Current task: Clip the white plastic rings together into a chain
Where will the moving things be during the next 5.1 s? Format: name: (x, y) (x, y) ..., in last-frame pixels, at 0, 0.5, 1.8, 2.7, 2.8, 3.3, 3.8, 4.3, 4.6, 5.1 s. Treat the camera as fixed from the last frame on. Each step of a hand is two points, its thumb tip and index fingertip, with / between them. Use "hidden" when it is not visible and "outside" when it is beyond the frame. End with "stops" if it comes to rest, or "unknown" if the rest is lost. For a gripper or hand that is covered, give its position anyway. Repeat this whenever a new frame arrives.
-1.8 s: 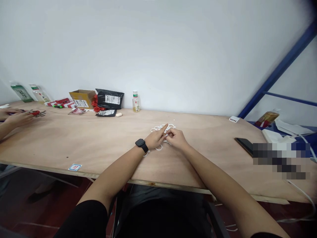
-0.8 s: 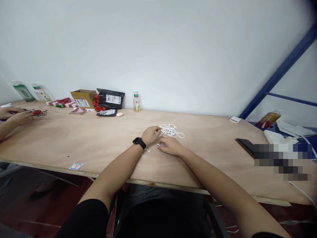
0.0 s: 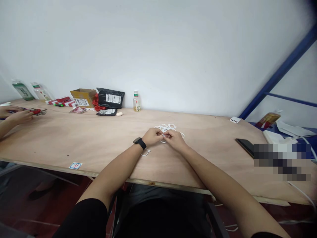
white plastic ring: (145, 152) (145, 152) (163, 133) hidden hidden hidden hidden hidden hidden hidden
left hand: (162, 136)/(163, 138) (161, 133)/(163, 134) (164, 130)/(162, 131) (168, 142)/(163, 127) (167, 145)/(162, 126) (169, 141)/(164, 123) (169, 135)/(164, 120) (167, 132)/(163, 121) (165, 127)/(163, 123) (166, 131)/(166, 129)
right hand: (165, 137)/(163, 136) (163, 134)/(162, 132) (166, 131)/(165, 130) (167, 135)/(164, 129) (166, 138)/(165, 131) (167, 137)/(167, 125) (168, 132)/(167, 122) (169, 129)/(167, 128) (173, 122)/(172, 123) (169, 136)/(164, 136)

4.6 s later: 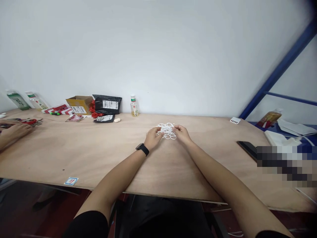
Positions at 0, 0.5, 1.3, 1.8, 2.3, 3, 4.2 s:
white plastic ring: hidden (165, 141) (170, 141) (171, 141) (169, 143) (163, 155) (164, 155)
white plastic ring: hidden hidden hidden hidden hidden (162, 139) (173, 141)
left hand: (164, 133)/(162, 129) (166, 137)/(165, 135) (170, 141)/(171, 141) (171, 142)/(171, 142) (169, 144)/(170, 144) (163, 141)/(163, 140) (172, 141)/(171, 140)
right hand: (173, 127)/(172, 128) (169, 143)/(164, 143) (172, 139)/(173, 142) (172, 141)/(173, 143) (169, 143)/(171, 145) (165, 153)/(163, 153) (172, 141)/(170, 139)

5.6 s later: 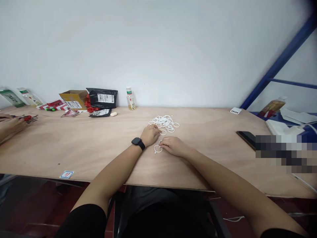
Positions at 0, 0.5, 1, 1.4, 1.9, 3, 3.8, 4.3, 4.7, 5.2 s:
white plastic ring: (162, 132) (163, 131) (165, 131) (166, 132) (168, 134) (166, 149) stops
white plastic ring: hidden hidden hidden hidden hidden (170, 131) (166, 131) (166, 133) (166, 134) (162, 145)
left hand: (160, 134)/(162, 132) (163, 133)/(165, 134) (163, 129)/(164, 127) (168, 132)/(168, 131) (168, 132)/(168, 132) (171, 145)/(172, 146) (166, 133)/(167, 132) (166, 133)/(167, 134) (167, 133)/(167, 132) (169, 145)/(169, 144)
right hand: (161, 145)/(159, 147) (166, 136)/(164, 131) (167, 135)/(166, 133) (169, 132)/(167, 131) (170, 132)/(169, 133) (174, 132)/(172, 132) (168, 133)/(165, 134) (168, 133)/(167, 133) (168, 133)/(166, 133) (172, 133)/(171, 130)

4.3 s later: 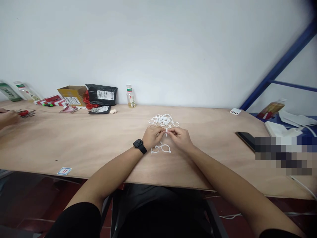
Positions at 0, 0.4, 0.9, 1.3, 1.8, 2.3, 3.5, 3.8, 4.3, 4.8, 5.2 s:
white plastic ring: (166, 132) (166, 132) (161, 144) stops
white plastic ring: hidden hidden (169, 130) (165, 131) (163, 133) (166, 134) (163, 141) stops
white plastic ring: hidden hidden hidden hidden hidden hidden (166, 129) (167, 130) (167, 129) (167, 131) (166, 141)
left hand: (166, 132)/(167, 133) (166, 132)/(166, 131) (168, 143)/(168, 143) (162, 130)/(164, 128) (162, 131)/(164, 131) (166, 132)/(167, 132) (163, 130)/(163, 130) (165, 129)/(165, 128) (166, 131)/(167, 129) (165, 131)/(165, 131) (167, 140)/(169, 140)
right hand: (168, 132)/(167, 132) (167, 132)/(166, 132) (172, 132)/(170, 129) (169, 134)/(166, 135) (167, 132)/(164, 129) (167, 131)/(167, 131) (167, 133)/(164, 128) (166, 132)/(166, 133) (169, 131)/(167, 128) (169, 130)/(167, 130) (178, 129)/(175, 122)

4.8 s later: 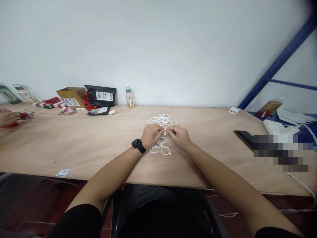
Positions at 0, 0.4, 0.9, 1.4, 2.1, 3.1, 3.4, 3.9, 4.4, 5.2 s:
white plastic ring: (165, 131) (164, 141) (167, 146) stops
white plastic ring: (175, 124) (175, 123) (175, 130) (166, 134) (166, 133) (164, 137) (164, 137) (164, 137) (164, 137) hidden
white plastic ring: hidden (151, 121) (151, 121) (151, 121) (151, 121) (156, 126) (164, 127) (165, 133) (164, 130) (163, 143)
left hand: (164, 130)/(164, 131) (166, 140)/(168, 139) (164, 135)/(164, 135) (164, 132)/(165, 133) (164, 131)/(164, 133) (155, 128)/(158, 125) (164, 129)/(165, 126) (166, 130)/(165, 131) (164, 133)/(163, 132) (165, 138)/(165, 139)
right hand: (168, 130)/(166, 129) (177, 128)/(174, 122) (176, 132)/(173, 130) (165, 132)/(164, 131) (166, 130)/(165, 131) (166, 133)/(163, 131) (167, 130)/(166, 127) (167, 130)/(166, 131) (169, 128)/(167, 127) (169, 128)/(168, 127)

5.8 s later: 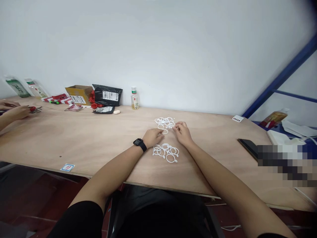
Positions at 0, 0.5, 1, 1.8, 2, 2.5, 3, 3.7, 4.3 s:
white plastic ring: (165, 132) (164, 133) (165, 134) (163, 141) stops
left hand: (164, 135)/(164, 132) (165, 131)/(166, 131) (165, 131)/(165, 131) (164, 139)/(166, 139) (166, 139)/(168, 138) (165, 134)/(166, 132) (166, 133)/(165, 131) (166, 132)/(164, 133) (165, 133)/(164, 133)
right hand: (174, 127)/(174, 129) (167, 131)/(166, 129) (166, 132)/(166, 130) (172, 131)/(168, 128) (168, 135)/(165, 132) (167, 131)/(167, 133) (167, 132)/(165, 131) (167, 132)/(163, 132) (169, 129)/(166, 127)

